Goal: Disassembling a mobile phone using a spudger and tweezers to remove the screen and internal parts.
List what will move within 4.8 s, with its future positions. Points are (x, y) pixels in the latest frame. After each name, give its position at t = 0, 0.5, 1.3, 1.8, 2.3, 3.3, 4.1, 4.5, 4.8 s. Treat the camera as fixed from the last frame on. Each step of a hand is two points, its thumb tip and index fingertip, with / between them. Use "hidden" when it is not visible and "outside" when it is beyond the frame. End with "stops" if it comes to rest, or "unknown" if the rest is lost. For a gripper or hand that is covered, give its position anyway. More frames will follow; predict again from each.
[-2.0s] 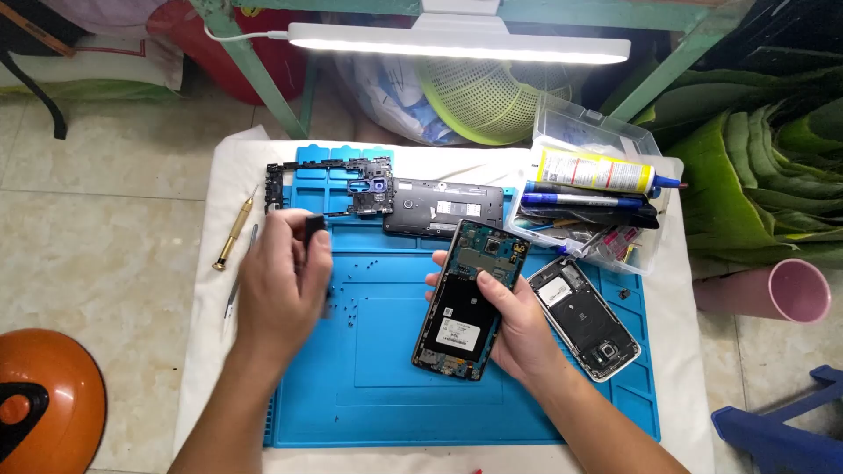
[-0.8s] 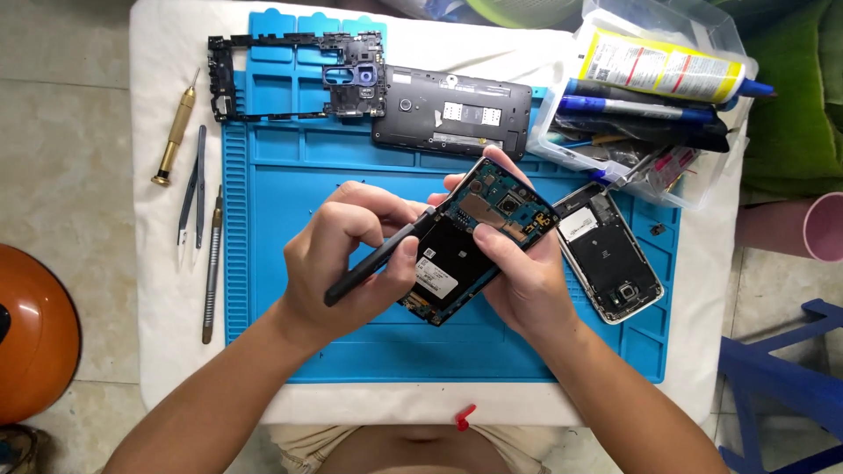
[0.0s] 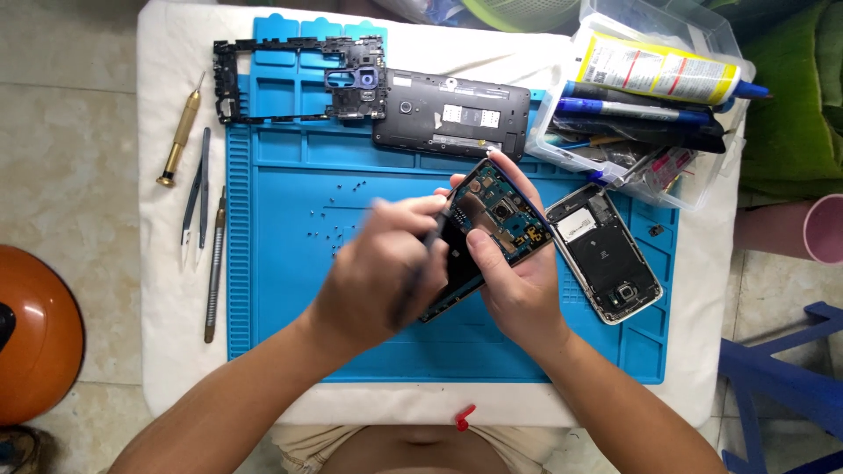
opened smartphone with exposed circuit board: (479, 240) (456, 257) (444, 300) (450, 303) (449, 302) (454, 308) stops
black iFixit pry tool: (418, 270) (352, 220) (341, 191) (375, 227) stops
small black and gold flex component: (535, 236) (513, 208) (450, 223) (444, 229) (440, 232) (450, 227) stops
left hand: (440, 253)/(423, 251) (375, 203)/(339, 201) (371, 188)/(346, 158) (418, 262)/(389, 209) (419, 261)/(391, 209) (416, 254)/(375, 216) (417, 251)/(377, 215) stops
right hand: (472, 230)/(494, 159) (465, 233)/(462, 165) (423, 263)/(415, 228) (419, 269)/(411, 240) (417, 273)/(408, 252) (430, 274)/(411, 238) stops

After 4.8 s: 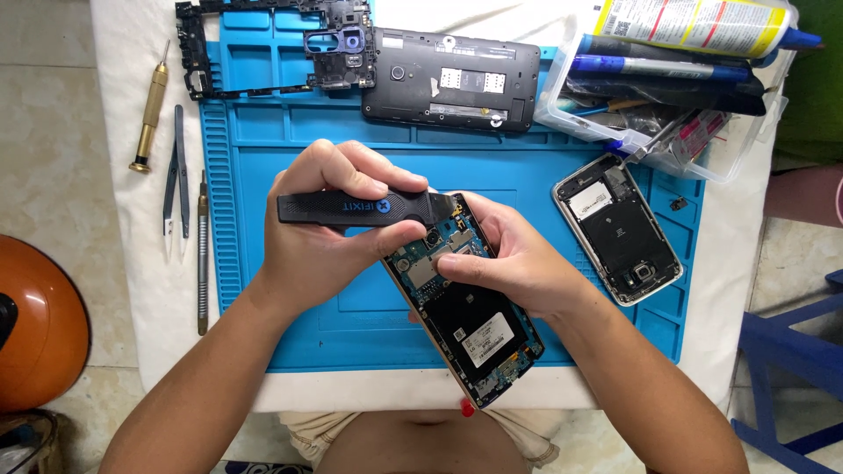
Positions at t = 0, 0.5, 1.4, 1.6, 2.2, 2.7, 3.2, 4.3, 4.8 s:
opened smartphone with exposed circuit board: (464, 300) (462, 301) (456, 250) (462, 238) (445, 245) (446, 246) (448, 247) (453, 261) (475, 275)
black iFixit pry tool: (365, 208) (365, 205) (313, 142) (359, 159) (345, 155) (355, 158) (357, 160) (352, 166) (363, 204)
small black and gold flex component: (457, 207) (457, 207) (491, 181) (506, 171) (485, 184) (488, 185) (491, 189) (472, 167) hidden
left hand: (417, 232)/(371, 197) (414, 229)/(369, 196) (354, 154)/(377, 141) (415, 186)/(410, 176) (397, 178)/(395, 191) (397, 178)/(398, 190) (398, 177)/(398, 187) (401, 177)/(403, 212) (404, 210)/(437, 237)
right hand: (440, 263)/(415, 216) (441, 261)/(415, 214) (450, 217)/(451, 176) (460, 203)/(470, 161) (499, 179)/(476, 179) (507, 178)/(482, 176) (512, 180)/(483, 181) (431, 234)/(442, 166) (462, 258)/(408, 199)

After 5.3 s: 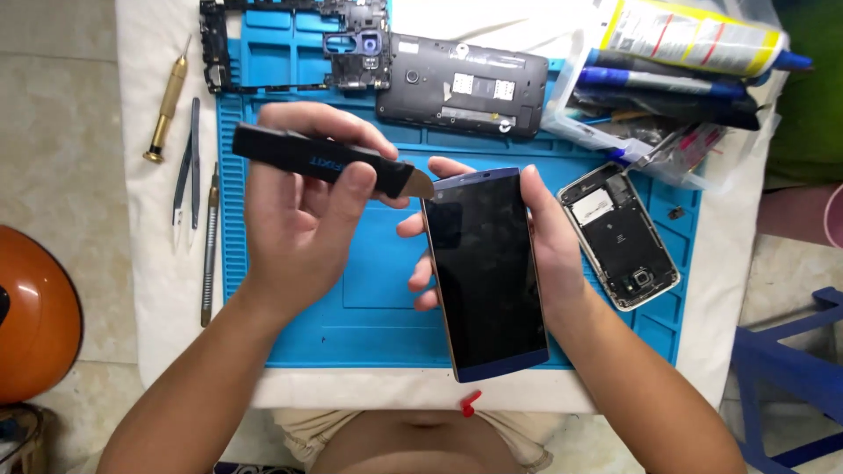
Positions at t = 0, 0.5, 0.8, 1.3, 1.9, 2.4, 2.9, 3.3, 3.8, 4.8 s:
opened smartphone with exposed circuit board: (485, 274) (483, 270) (484, 273) (490, 268) (489, 259) (568, 243) (487, 340) (499, 323) (492, 328) (453, 309)
black iFixit pry tool: (333, 161) (328, 163) (337, 168) (345, 168) (334, 188) (424, 269) (419, 275) (289, 234) (229, 273) (205, 273)
left hand: (363, 169)/(351, 132) (365, 161)/(332, 132) (378, 173)/(342, 136) (381, 173)/(347, 133) (343, 159)/(336, 146) (394, 245)/(426, 214) (409, 286)/(413, 245) (293, 263)/(266, 233) (251, 270)/(241, 251) (418, 376)/(397, 274)
right hand: (529, 170)/(428, 167) (527, 166)/(433, 164) (520, 165)/(435, 163) (525, 163)/(444, 157) (528, 162)/(454, 151) (606, 242)/(628, 166) (468, 416)/(458, 412) (486, 417)/(484, 336) (478, 264)/(468, 237) (517, 276)/(526, 261)

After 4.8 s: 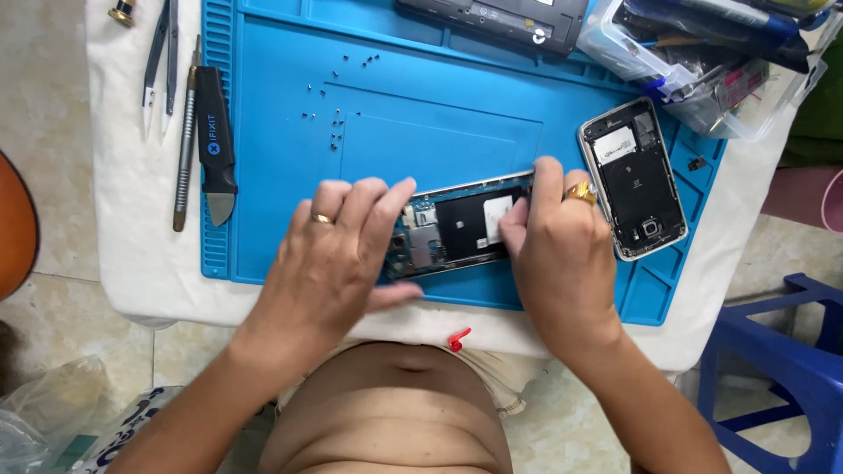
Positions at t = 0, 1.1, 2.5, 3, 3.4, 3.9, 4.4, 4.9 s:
opened smartphone with exposed circuit board: (461, 226) (444, 201) (432, 201) (432, 201) (430, 194) (439, 195) (436, 202) (442, 210)
small black and gold flex component: hidden hidden (370, 154) (370, 154) (377, 154) (383, 154) (387, 159) (390, 162)
left hand: (413, 298)/(407, 181) (381, 240)/(395, 147) (315, 178)/(305, 152) (318, 165)/(331, 164) (317, 158)/(343, 157) (318, 150)/(341, 145) (382, 159)/(362, 161) (384, 165)/(389, 172)
right hand: (527, 205)/(541, 187) (525, 197)/(538, 202) (365, 56)/(362, 52) (420, 95)/(425, 92) (420, 240)/(443, 171) (520, 175)/(519, 166) (530, 187)/(524, 171) (527, 189)/(521, 178)

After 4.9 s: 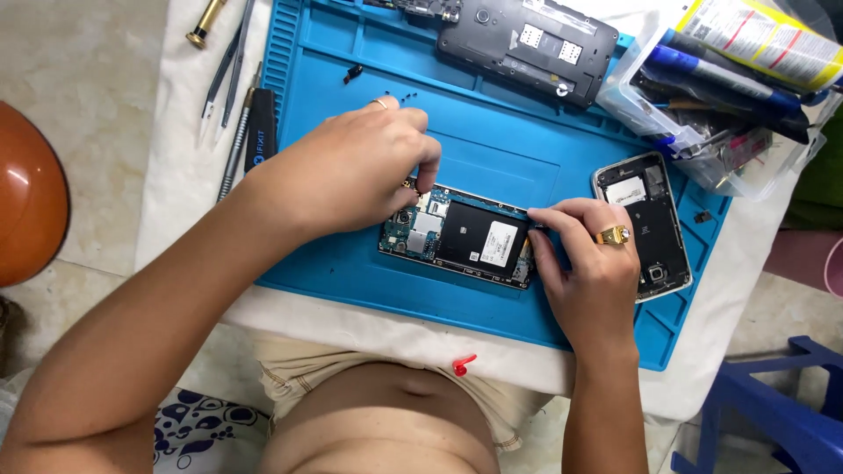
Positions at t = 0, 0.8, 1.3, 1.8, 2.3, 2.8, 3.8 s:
opened smartphone with exposed circuit board: (458, 234) (465, 230) (462, 226) (473, 231) (474, 231) (484, 266) (463, 275)
small black and gold flex component: (414, 187) (367, 114) (333, 61) stops
left hand: (408, 189)/(412, 195) (343, 53)/(353, 46) (375, 195)/(378, 195) (407, 254)/(430, 202) (430, 229)/(435, 210) (528, 225)/(525, 245) (534, 242)/(531, 260)
right hand: (538, 223)/(534, 212) (551, 220)/(544, 207) (568, 216)/(554, 216) (612, 217)/(592, 219) (519, 259)/(546, 228) (569, 250)/(571, 220) (597, 238)/(598, 224)

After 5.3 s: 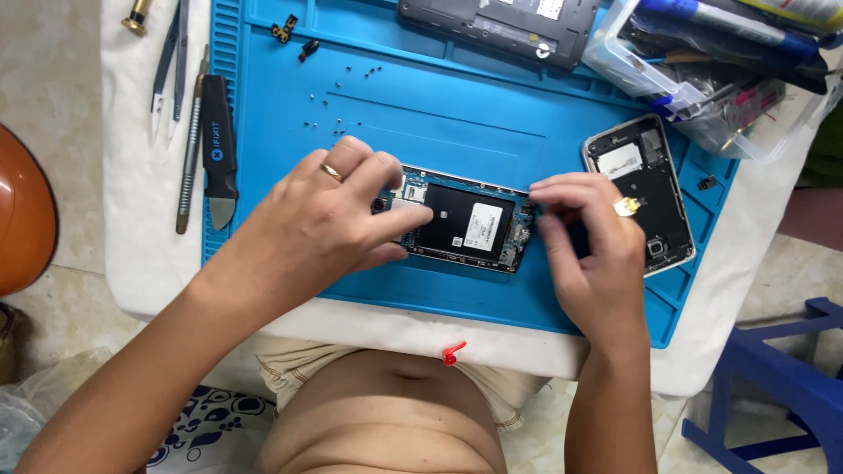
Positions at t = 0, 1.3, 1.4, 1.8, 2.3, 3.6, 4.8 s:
opened smartphone with exposed circuit board: (450, 219) (455, 229) (455, 229) (451, 228) (444, 223) (444, 223) (449, 235)
dark tweezers with white tips: (170, 66) (170, 66) (170, 66) (170, 66) (170, 66) (511, 149) (541, 128)
left hand: (392, 245)/(404, 217) (418, 232)/(431, 228) (427, 231)/(424, 226) (426, 192)/(441, 203) (150, 105)/(133, 76) (529, 190)/(524, 156) (542, 183)/(552, 137)
right hand: (549, 208)/(536, 201) (478, 278)/(520, 187) (477, 277)/(520, 186) (476, 273)/(518, 190) (532, 230)/(527, 199) (620, 217)/(601, 209) (491, 274)/(544, 196)

